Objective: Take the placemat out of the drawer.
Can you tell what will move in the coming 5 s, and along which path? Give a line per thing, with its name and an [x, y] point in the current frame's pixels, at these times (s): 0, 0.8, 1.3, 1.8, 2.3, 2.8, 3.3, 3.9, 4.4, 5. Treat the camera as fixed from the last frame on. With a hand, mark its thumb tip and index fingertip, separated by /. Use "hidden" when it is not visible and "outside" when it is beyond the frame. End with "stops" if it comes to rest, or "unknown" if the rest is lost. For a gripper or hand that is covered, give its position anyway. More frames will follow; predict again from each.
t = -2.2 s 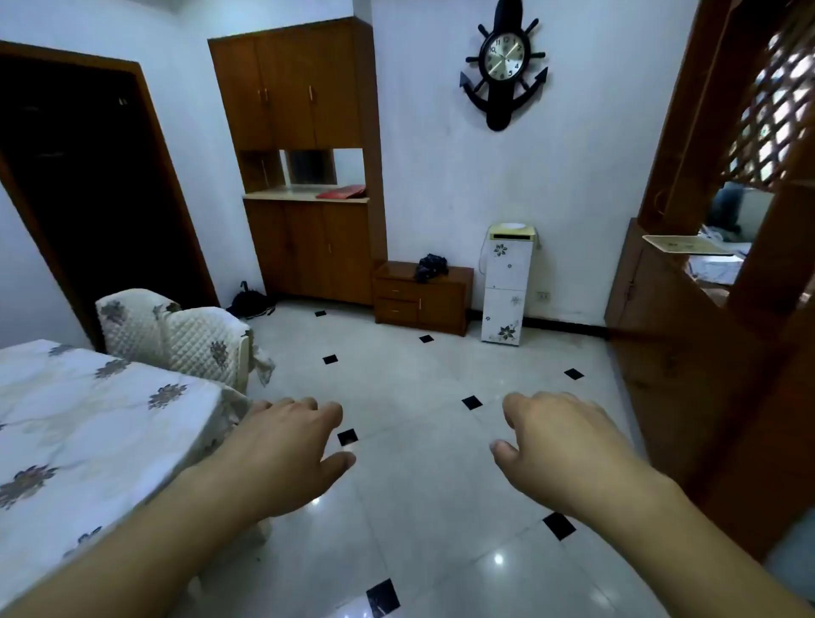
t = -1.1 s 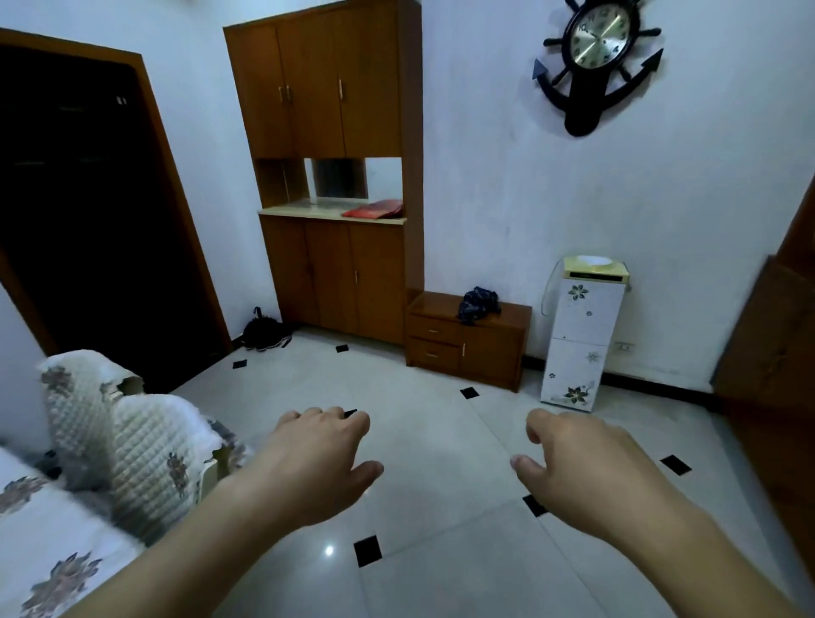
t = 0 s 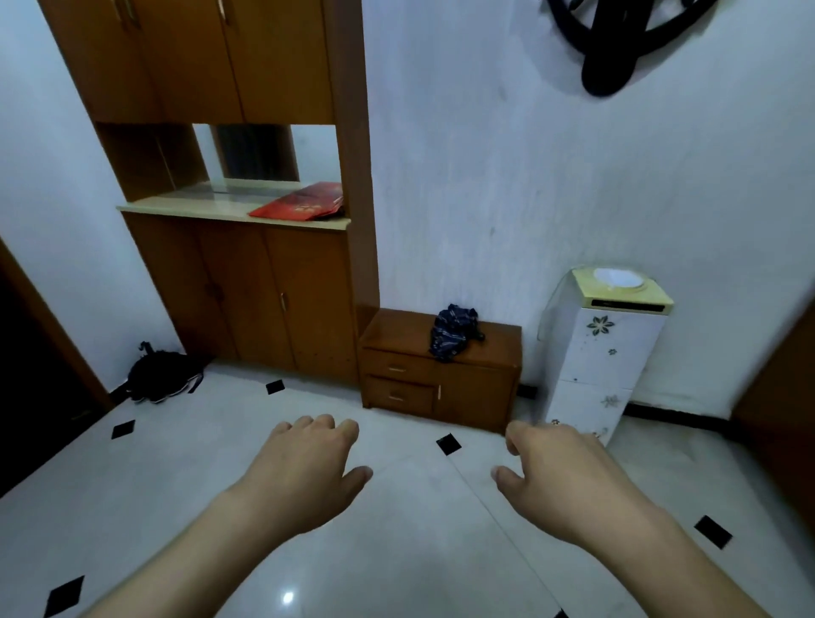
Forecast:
wooden drawer with brass handle: [399, 396] [399, 396] [399, 396] [399, 396] [399, 396] [400, 393] [397, 407] [389, 414] stops
left hand: [377, 460]/[356, 434] [360, 296]/[351, 293] [361, 290]/[357, 290] [389, 329]/[386, 329] [388, 392]/[390, 386] [388, 400]/[394, 393] [384, 414]/[389, 406] [380, 413]/[380, 413] [376, 400]/[366, 402] [377, 402]/[365, 402]
right hand: [486, 454]/[502, 443] [400, 286]/[408, 285] [392, 287]/[398, 289] [406, 327]/[409, 330] [395, 389]/[400, 387] [393, 400]/[398, 392] [387, 413]/[393, 406] [385, 416]/[387, 420] [400, 403]/[402, 405] [402, 402]/[402, 407]

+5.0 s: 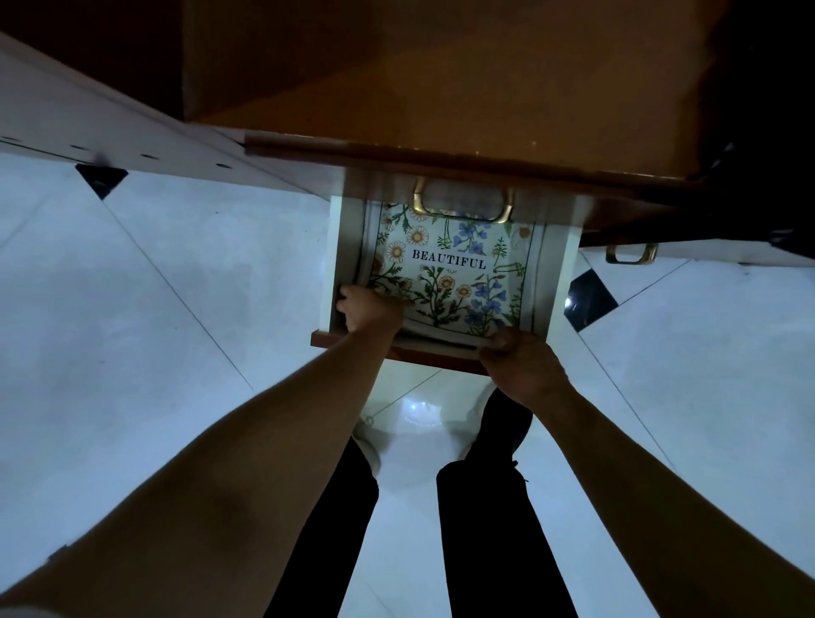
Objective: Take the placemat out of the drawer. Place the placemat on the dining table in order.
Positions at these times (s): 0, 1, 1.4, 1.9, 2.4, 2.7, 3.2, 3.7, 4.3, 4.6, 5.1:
wildflower placemat printed BEAUTIFUL: [448, 265] [410, 270] [297, 500] hidden hidden hidden hidden hidden hidden hidden hidden
left hand: [393, 299]/[355, 293] [343, 288]/[349, 305] [306, 343]/[289, 386] unknown
right hand: [487, 345]/[488, 347] [515, 333]/[515, 344] [564, 377]/[569, 420] unknown

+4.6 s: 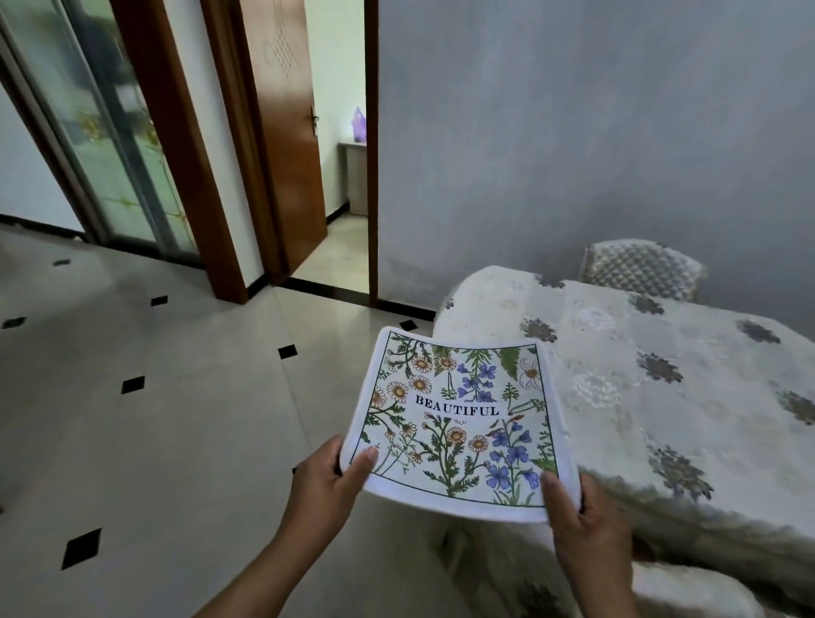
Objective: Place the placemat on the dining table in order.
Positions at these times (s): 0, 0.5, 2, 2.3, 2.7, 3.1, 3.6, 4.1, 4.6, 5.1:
wildflower placemat printed BEAUTIFUL: [457, 417] [430, 320] [514, 279] [518, 300] [518, 315] [503, 307] [494, 308] [494, 302] [493, 301] [504, 279]
left hand: [371, 451]/[372, 452] [361, 328]/[362, 338] [491, 257]/[483, 262] [499, 276]/[489, 276] [492, 292]/[487, 293] [479, 286]/[476, 284] [472, 286]/[473, 286] [478, 284]/[480, 280] [479, 283]/[478, 279] [500, 265]/[493, 260]
right hand: [546, 477]/[551, 496] [485, 369]/[489, 378] [499, 307]/[492, 317] [499, 322]/[491, 332] [491, 334]/[481, 338] [474, 318]/[479, 331] [466, 315]/[456, 329] [466, 315]/[465, 322] [465, 318]/[461, 321] [481, 301]/[467, 299]

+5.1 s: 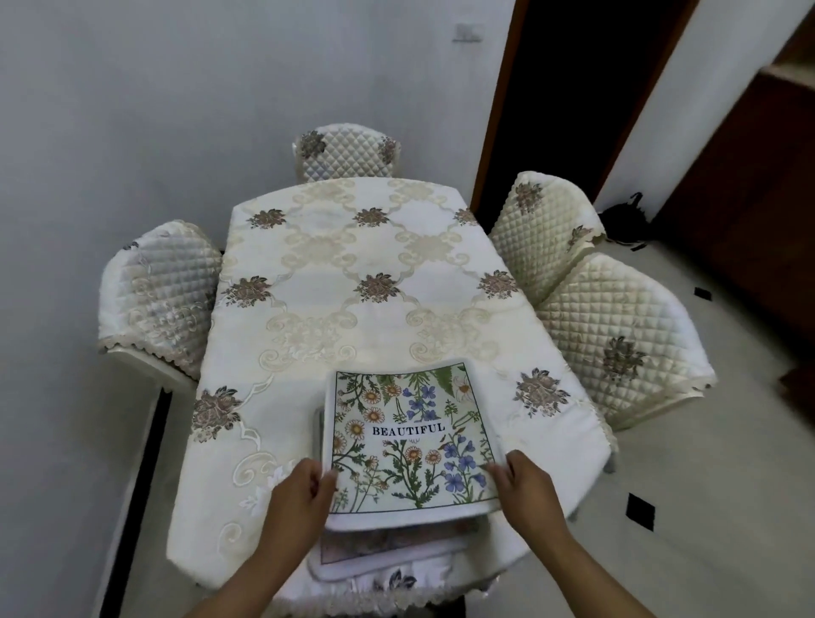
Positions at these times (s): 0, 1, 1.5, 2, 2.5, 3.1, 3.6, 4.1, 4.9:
wildflower placemat printed BEAUTIFUL: [409, 438] [746, 415] [747, 336] [683, 275] [625, 281] [534, 317] [511, 338] [505, 343] [501, 348]
left hand: [331, 472]/[318, 493] [683, 449]/[679, 474] [696, 356]/[694, 369] [673, 304]/[673, 319] [676, 322]/[689, 338] [581, 352]/[590, 357] [562, 367]/[569, 369] [548, 351]/[534, 362] [547, 347]/[527, 364]
right hand: [490, 462]/[512, 484] outside outside [741, 287]/[768, 291] [639, 250]/[648, 250] [541, 277]/[545, 277] [515, 298]/[518, 294] [527, 317]/[505, 316] [525, 317]/[501, 318]

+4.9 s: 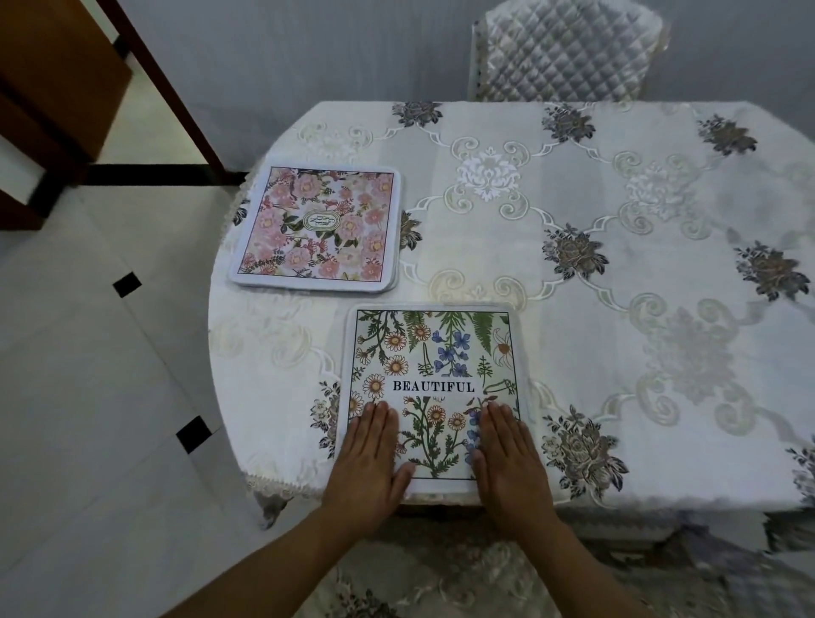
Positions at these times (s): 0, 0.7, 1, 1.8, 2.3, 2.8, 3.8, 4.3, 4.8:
left hand: [411, 460]/[390, 409] [418, 336]/[411, 297] [393, 340]/[378, 305] [387, 467]/[366, 428] [302, 529]/[293, 524] outside [103, 257]/[114, 248] [190, 170]/[206, 165] [273, 163]/[285, 160]
right hand: [477, 449]/[486, 409] [420, 330]/[422, 297] [475, 330]/[479, 300] [503, 487]/[506, 432] [414, 496]/[417, 489] [102, 587]/[136, 554] [206, 307]/[219, 309] [237, 278]/[259, 283] [283, 268]/[294, 285]

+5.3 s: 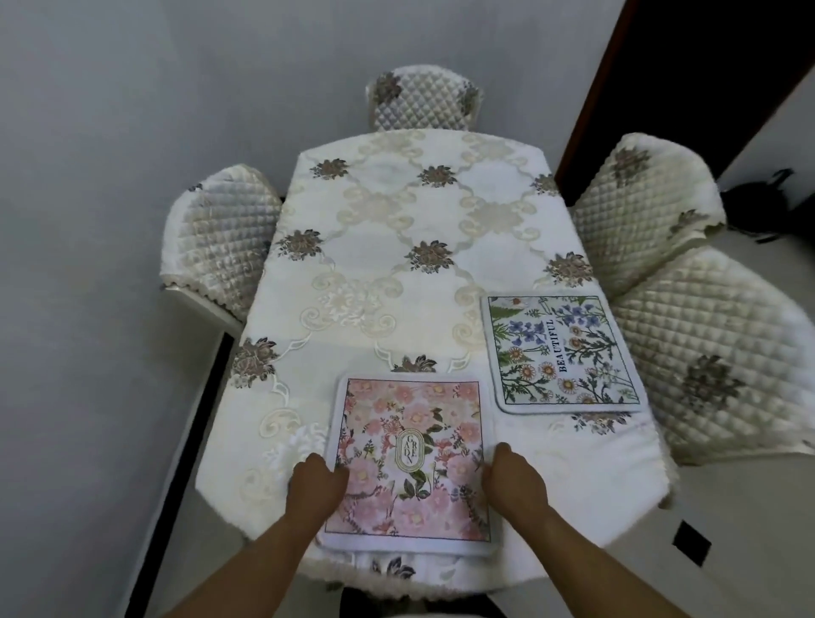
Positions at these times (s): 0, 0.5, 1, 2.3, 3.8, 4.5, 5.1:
pink floral placemat: [409, 452] [428, 444] [605, 490] outside [695, 111] [571, 160] [505, 206]
left hand: [343, 467]/[330, 479] [334, 442]/[330, 452] [504, 468]/[500, 485] outside [719, 116]/[724, 123] [613, 174]/[621, 174] [538, 220]/[543, 225]
right hand: [491, 463]/[496, 463] [531, 480]/[526, 481] [754, 604]/[755, 593] outside [746, 77]/[747, 84] [583, 115]/[585, 116] [510, 167]/[513, 167]

